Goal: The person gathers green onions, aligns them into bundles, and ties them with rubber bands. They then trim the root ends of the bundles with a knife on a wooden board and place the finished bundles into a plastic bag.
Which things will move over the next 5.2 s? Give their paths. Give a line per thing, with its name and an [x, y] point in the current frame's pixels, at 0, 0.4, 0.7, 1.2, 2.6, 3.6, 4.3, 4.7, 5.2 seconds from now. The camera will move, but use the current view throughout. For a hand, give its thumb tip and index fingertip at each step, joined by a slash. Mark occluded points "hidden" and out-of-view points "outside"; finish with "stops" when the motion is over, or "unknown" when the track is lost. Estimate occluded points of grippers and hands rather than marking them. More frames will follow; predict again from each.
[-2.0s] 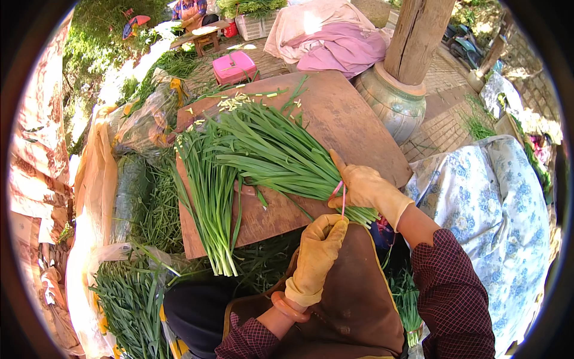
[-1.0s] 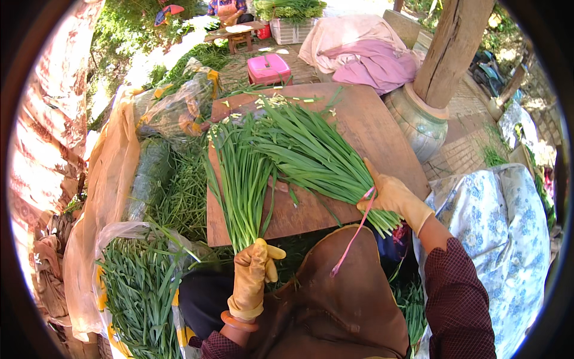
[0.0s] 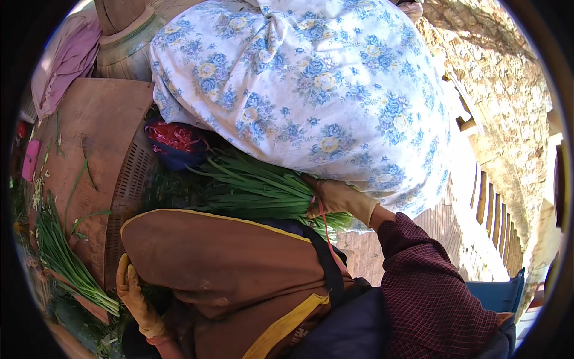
green onion bundle tied with pink string: [269, 190] [283, 192] [279, 198] [226, 185] stops
small bunch of trimmed green onions: [67, 260] [67, 260] [67, 260] [67, 260] [70, 337] [93, 194] hidden [80, 267] [79, 268]
left hand: [131, 271]/[127, 254] [139, 275]/[135, 260] [143, 272]/[141, 256] [97, 290]/[88, 315] [101, 353]/[102, 333] [123, 244]/[119, 235] [91, 338]/[92, 333] [121, 299]/[124, 293] [123, 298]/[123, 290]
right hand: [310, 214]/[301, 175] [315, 221]/[309, 189] [309, 235]/[306, 201] [303, 206]/[292, 181] [61, 209]/[51, 218] [126, 113]/[131, 94] [182, 168]/[177, 166] [214, 149]/[210, 143] [217, 155]/[215, 144]

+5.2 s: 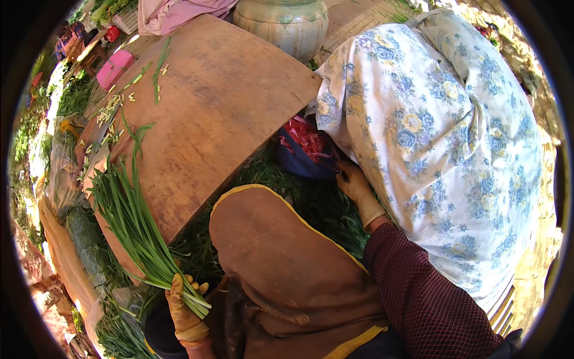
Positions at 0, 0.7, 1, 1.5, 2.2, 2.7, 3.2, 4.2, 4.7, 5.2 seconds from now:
small bunch of trimmed green onions: [135, 229] [134, 239] [131, 241] [125, 230] [127, 228] [130, 228] [71, 232] [32, 194] [243, 89] [242, 86]
pink plastic string: hidden [276, 81] [225, 82] [188, 97] [177, 90] [187, 96] [192, 102] [179, 116] [186, 134] [183, 111]
left hand: [175, 278]/[175, 264] [181, 275]/[179, 270] [182, 276]/[181, 275] [183, 280]/[179, 264] [186, 277]/[182, 261] [189, 273]/[184, 257] [133, 248]/[130, 223] [28, 168]/[35, 153] [221, 143]/[195, 116] [230, 147]/[205, 119]
right hand: [336, 177]/[337, 164] [305, 111]/[292, 80] [242, 69]/[231, 48] [197, 101]/[184, 86] [198, 117]/[197, 105] [206, 107]/[206, 107] [228, 136]/[228, 139] [207, 136]/[203, 134] [250, 146]/[240, 148] [243, 135]/[240, 132]

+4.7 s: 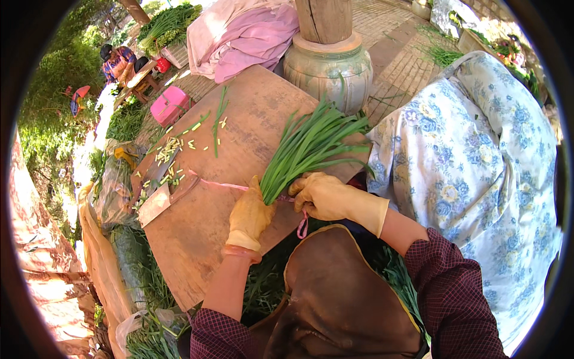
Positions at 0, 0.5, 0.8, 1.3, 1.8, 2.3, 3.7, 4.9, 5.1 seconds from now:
small bunch of trimmed green onions: [300, 153] [300, 151] [300, 144] [301, 148] [286, 157] [294, 147] hidden [285, 162] [286, 160]
pink plastic string: [247, 188] [239, 167] stops
left hand: [279, 201]/[256, 173] [288, 205]/[266, 179] [271, 198]/[260, 175] [264, 197]/[242, 174] [211, 211]/[198, 195] [261, 193]/[244, 173] unknown
right hand: [306, 206]/[297, 207] [302, 201]/[298, 197] [268, 188]/[256, 164] [269, 190]/[262, 164] [267, 194]/[260, 160] [269, 195]/[262, 163] [311, 114]/[312, 113] [278, 135]/[272, 130] [282, 131]/[279, 130]

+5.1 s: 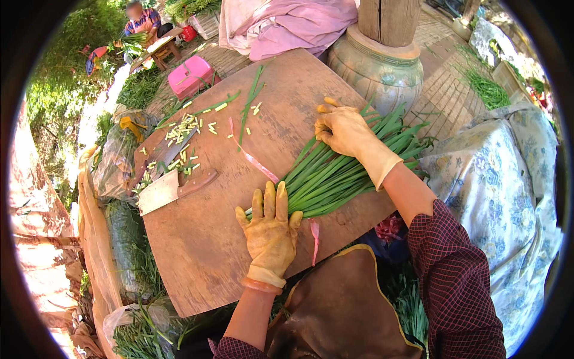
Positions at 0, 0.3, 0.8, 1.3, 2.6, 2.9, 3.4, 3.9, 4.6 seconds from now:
small bunch of trimmed green onions: [330, 172] [333, 172] [349, 157] [329, 167] [314, 236] stops
left hand: [297, 213]/[281, 185] [295, 212]/[279, 183] [290, 206]/[274, 183] [246, 258]/[208, 237] outside outside outside outside outside
right hand: [324, 133]/[321, 131] [359, 70]/[366, 60] [286, 188]/[282, 172] [298, 175]/[290, 158] outside outside outside outside outside

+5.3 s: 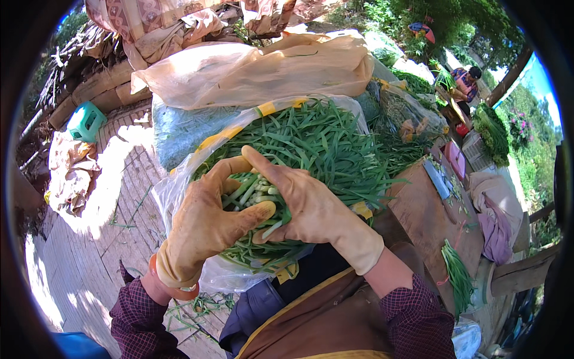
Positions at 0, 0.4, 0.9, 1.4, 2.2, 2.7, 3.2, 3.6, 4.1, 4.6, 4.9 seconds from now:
large bunch of untrimmed green onions: [267, 199] [286, 185] [307, 181] [378, 168] [368, 180] [411, 185] [419, 211] [429, 217] [438, 228] [442, 237] [441, 239]
left hand: [268, 210]/[251, 164] [191, 213]/[170, 147] [318, 226]/[277, 159] [391, 207]/[385, 136] [361, 209]/[330, 122] [242, 227]/[253, 205] [310, 250]/[313, 229] [320, 256]/[314, 213] [407, 287]/[423, 273] [460, 219]/[472, 207] [448, 220]/[453, 215]
right hand: [266, 241]/[251, 148] [287, 215]/[292, 138] [301, 222]/[309, 142] [397, 211]/[400, 133] [399, 179]/[409, 145] [489, 189]/[489, 161] [487, 221]/[490, 196] [485, 233]/[489, 210] [476, 242]/[479, 224] [472, 250]/[475, 228] [470, 252]/[476, 230]

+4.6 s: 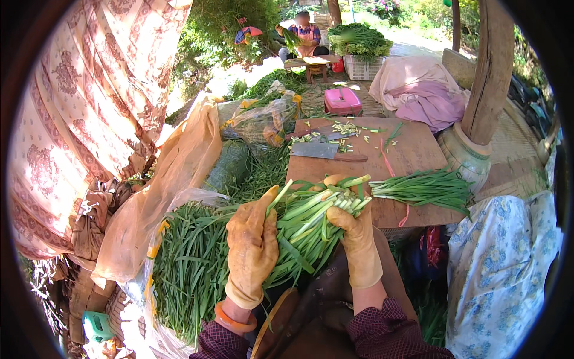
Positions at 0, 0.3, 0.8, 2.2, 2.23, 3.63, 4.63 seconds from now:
large bunch of untrimmed green onions: [303, 224] [301, 228] [297, 229] [254, 119] [253, 127] [310, 187] [307, 185]
left hand: [270, 213]/[270, 189] [275, 217]/[280, 206] [280, 213]/[287, 198] [299, 103]/[259, 50] [293, 100]/[262, 57] [322, 227]/[330, 200] [317, 237]/[332, 203]
right hand: [330, 213]/[330, 178] [326, 218]/[326, 182] [318, 226]/[316, 184] [129, 41]/[162, 9] [125, 61]/[159, 29] [362, 218]/[361, 213] [345, 208]/[349, 204]

